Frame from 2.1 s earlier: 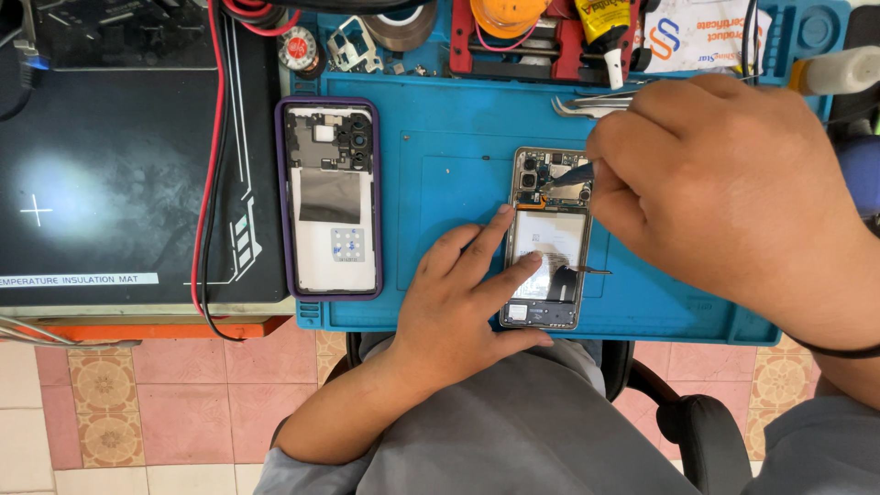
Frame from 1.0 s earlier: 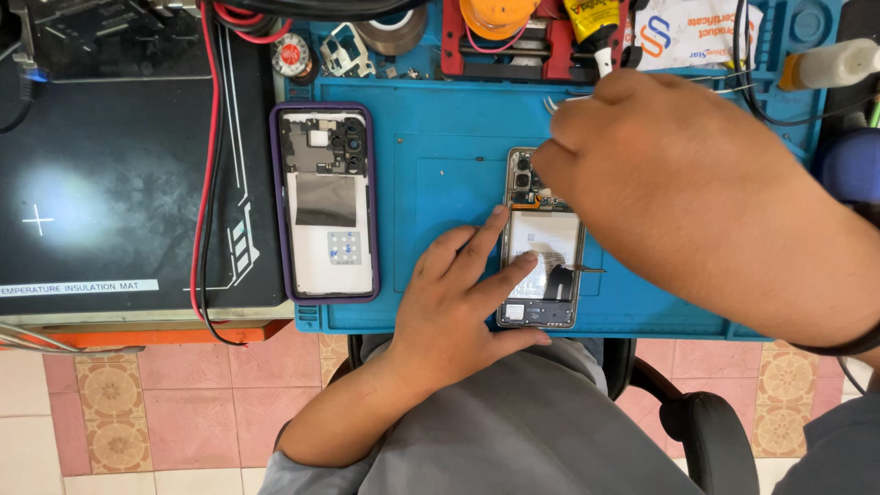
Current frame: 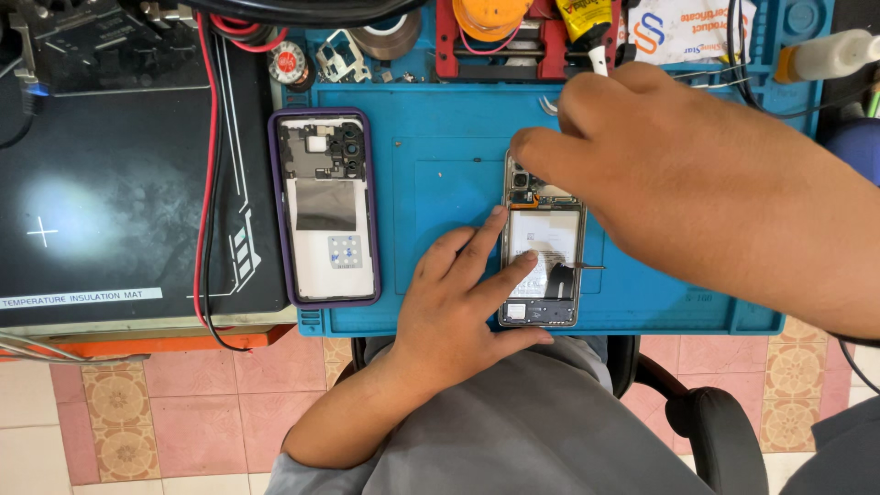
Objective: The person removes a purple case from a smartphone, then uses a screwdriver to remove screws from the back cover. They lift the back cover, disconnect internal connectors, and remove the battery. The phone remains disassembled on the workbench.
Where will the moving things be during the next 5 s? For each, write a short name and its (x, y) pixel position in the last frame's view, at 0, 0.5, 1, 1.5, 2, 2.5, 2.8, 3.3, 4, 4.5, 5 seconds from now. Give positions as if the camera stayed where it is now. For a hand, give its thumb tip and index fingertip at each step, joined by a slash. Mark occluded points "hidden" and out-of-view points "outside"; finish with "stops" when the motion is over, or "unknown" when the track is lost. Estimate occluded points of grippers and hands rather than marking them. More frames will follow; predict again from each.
opened smartphone with exposed battery: (543, 242) (543, 239) (542, 241) (544, 240) (546, 247) (546, 247) (546, 247) (546, 247) (546, 247) (566, 240) (569, 233)
gray precision screwdriver: hidden hidden (558, 178) (577, 177) (639, 235) (607, 266) (575, 242) (319, 222) (312, 237) stops
left hand: (543, 341)/(530, 261) (543, 339)/(530, 261) (543, 340)/(529, 260) (544, 341)/(527, 262) (504, 278)/(492, 243) (498, 277)/(499, 253) (465, 292)/(439, 247) (498, 347)/(485, 295) (511, 350)/(486, 295) (522, 337)/(496, 210) (522, 329)/(495, 219)
right hand: (593, 191)/(551, 153) (602, 199)/(584, 159) (579, 196)/(564, 154) (597, 187)/(601, 160) (672, 236)/(674, 220) (623, 276)/(651, 252) (592, 252)/(610, 227) (334, 293)/(330, 278) (444, 275)/(417, 229) (603, 261)/(608, 197) (622, 223)/(606, 188)

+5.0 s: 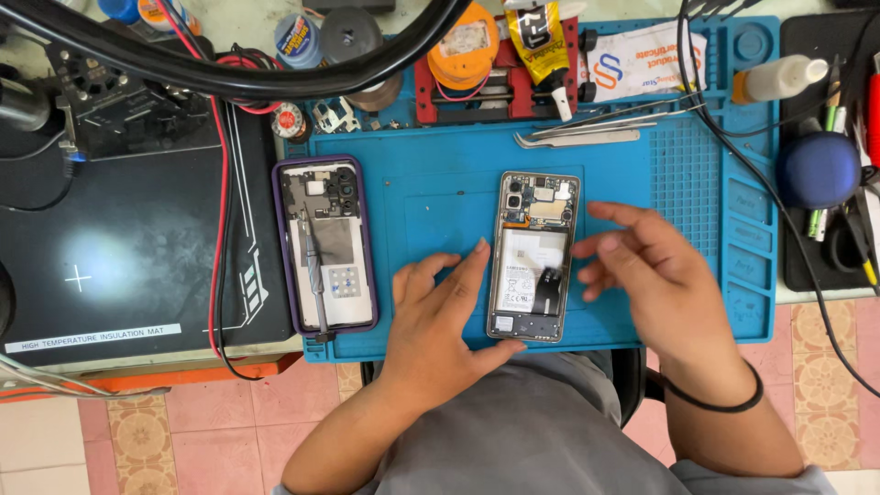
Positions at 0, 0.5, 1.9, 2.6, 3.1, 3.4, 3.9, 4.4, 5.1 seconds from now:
opened smartphone with exposed battery: (532, 257) (533, 255) (582, 242) (539, 260) (527, 255) (535, 240) (530, 244) (544, 236) (526, 235)
left hand: (518, 348)/(482, 245) (522, 352)/(484, 252) (589, 307)/(566, 268) (513, 257)/(534, 237) (504, 256)/(518, 230) (501, 250)/(506, 203) (502, 245)/(509, 198) (519, 275)/(517, 208) (507, 279)/(508, 218)
right hand: (606, 241)/(590, 210) (575, 210)/(573, 175) (600, 233)/(567, 214) (567, 270)/(574, 232) (550, 271)/(554, 231) (585, 221)/(582, 179) (583, 207)/(561, 178) (588, 240)/(594, 185) (582, 236)/(597, 196)

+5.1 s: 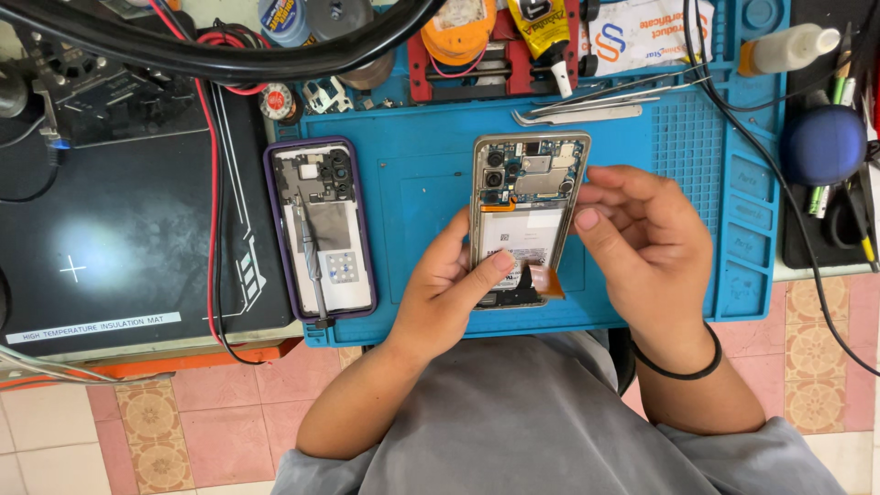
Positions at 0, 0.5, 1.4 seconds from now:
opened smartphone with exposed battery: (525, 220) (531, 242) (523, 245)
left hand: (506, 261)/(506, 199) (516, 268)/(518, 211) (507, 279)/(477, 220)
right hand: (581, 216)/(597, 175) (586, 231)/(577, 191) (582, 188)/(588, 164)

